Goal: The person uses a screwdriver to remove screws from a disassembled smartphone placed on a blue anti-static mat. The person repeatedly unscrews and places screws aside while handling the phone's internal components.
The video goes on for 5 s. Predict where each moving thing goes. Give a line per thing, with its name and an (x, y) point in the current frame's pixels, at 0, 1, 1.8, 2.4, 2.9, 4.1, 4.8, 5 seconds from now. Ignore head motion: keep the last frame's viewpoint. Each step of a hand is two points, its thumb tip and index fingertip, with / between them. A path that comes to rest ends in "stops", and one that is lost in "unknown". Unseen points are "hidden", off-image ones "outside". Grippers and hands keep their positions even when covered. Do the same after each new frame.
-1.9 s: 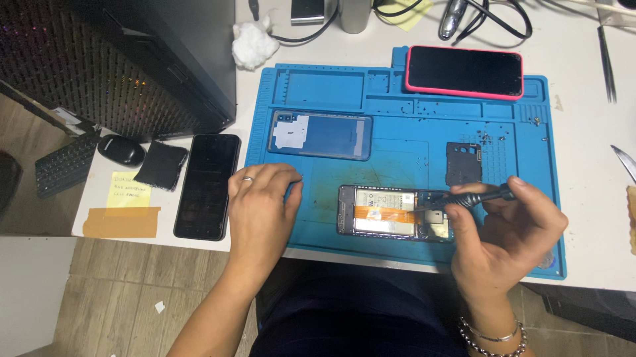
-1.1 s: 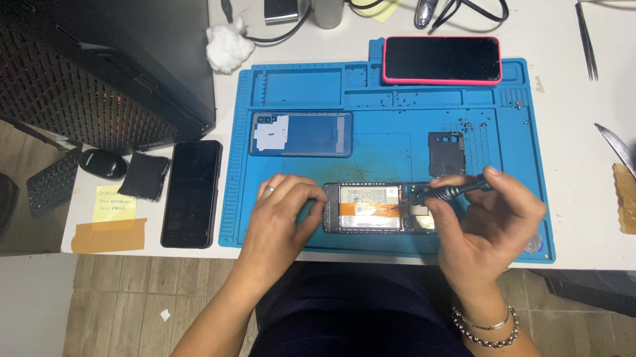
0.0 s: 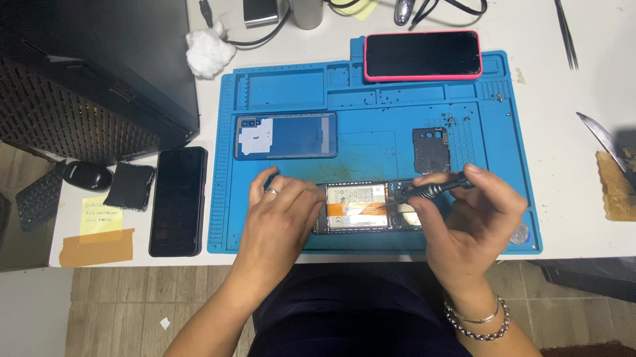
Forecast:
left hand: (320, 199)/(321, 200) (316, 206)/(321, 202) (323, 196)/(318, 203) (308, 207)/(321, 202) (315, 203)/(319, 204) (310, 208)/(320, 207) (317, 215)/(320, 207) (316, 213)/(321, 207)

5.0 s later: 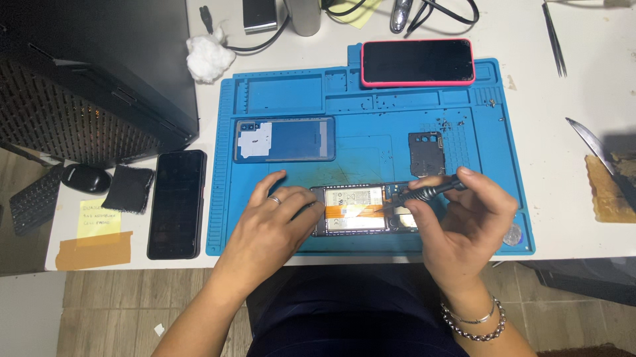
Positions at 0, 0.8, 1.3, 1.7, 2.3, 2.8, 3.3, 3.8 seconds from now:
black precision screwdriver: (424, 192) (335, 177) (335, 176) (333, 177) (323, 184) (314, 182) (318, 190) (316, 183)
left hand: (314, 215)/(320, 209) (312, 232)/(311, 225) stops
right hand: (410, 204)/(463, 179) (329, 189)/(348, 153) (330, 187)/(353, 153) (328, 189)/(351, 153) (321, 199)/(328, 162) (323, 190)/(321, 164) (319, 205)/(328, 179) (331, 189)/(323, 164)

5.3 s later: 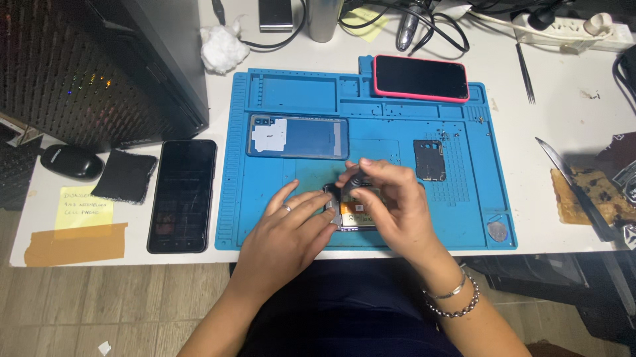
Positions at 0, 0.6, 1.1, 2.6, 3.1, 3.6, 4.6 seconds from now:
black precision screwdriver: (351, 183) (360, 180) (407, 183) (429, 194) stops
left hand: (335, 226)/(333, 215) (337, 228)/(336, 219) (286, 194)/(288, 177) (285, 186)/(285, 184) (291, 183)/(291, 184) (318, 195)/(319, 194) (329, 201)/(331, 198)
right hand: (356, 193)/(364, 167) (361, 193)/(373, 160) (392, 192)/(438, 166) (421, 205)/(465, 183) stops

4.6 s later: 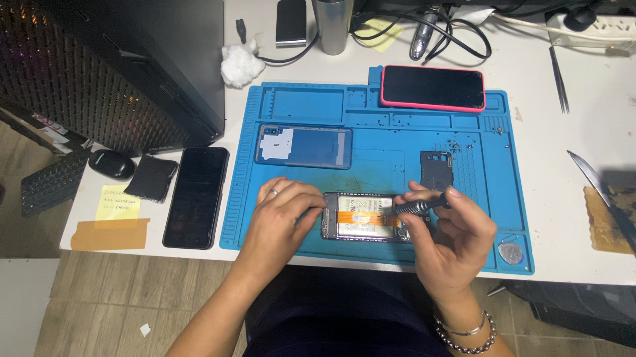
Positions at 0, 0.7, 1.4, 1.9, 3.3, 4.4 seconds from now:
black precision screwdriver: (413, 206) (413, 206) (408, 205) (345, 176) (322, 189) (326, 184)
left hand: (323, 208)/(324, 206) (322, 217)/(325, 207) (321, 218)/(323, 212) (326, 223)/(319, 206) stops
right hand: (406, 217)/(450, 199) (406, 218)/(449, 198) (401, 218)/(444, 195) (339, 188)/(363, 149) (320, 199)/(323, 168) (334, 192)/(337, 161)

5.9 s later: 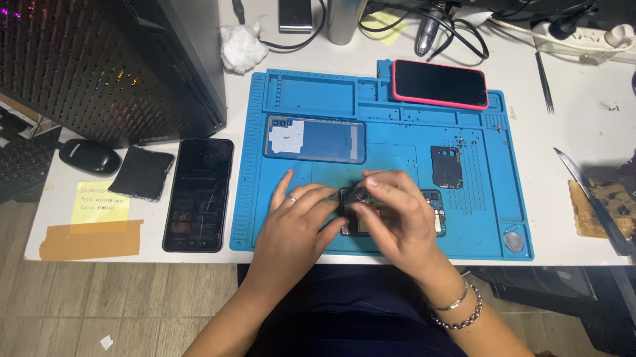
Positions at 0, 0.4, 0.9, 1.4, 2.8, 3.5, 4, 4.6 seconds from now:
black precision screwdriver: (357, 194) (353, 197) (359, 187) (359, 192) (483, 179) (494, 186) stops
left hand: (345, 223)/(338, 205) (346, 222)/(340, 205) (347, 222)/(339, 204) (348, 222)/(339, 204) (288, 185)/(287, 169) (317, 176)/(313, 177) (357, 182)/(360, 183) (356, 188)/(359, 187)
right hand: (357, 205)/(366, 183) (364, 204)/(363, 188) (358, 201)/(377, 170) (356, 202)/(366, 175) (475, 180)/(536, 165) (480, 190)/(543, 170) stops

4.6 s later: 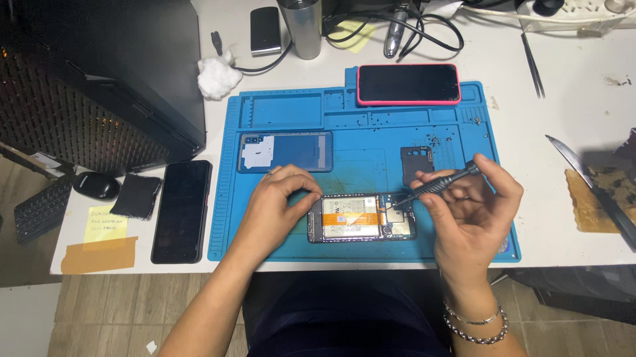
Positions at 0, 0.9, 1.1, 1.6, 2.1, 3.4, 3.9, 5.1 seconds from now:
black precision screwdriver: (434, 184) (434, 185) (435, 185) (429, 187) (433, 186) (324, 164) (327, 165) (307, 183)
left hand: (317, 195)/(321, 194) (319, 195)/(320, 194) (316, 198)/(320, 197) (312, 195)/(317, 198) (314, 191)/(319, 196) (319, 225)/(310, 195) stops
right hand: (424, 192)/(478, 162) (425, 194)/(477, 162) (424, 196)/(478, 162) (423, 194)/(472, 162) (425, 193)/(474, 163) (321, 175)/(336, 136) (325, 176)/(338, 135) (308, 192)/(307, 167)

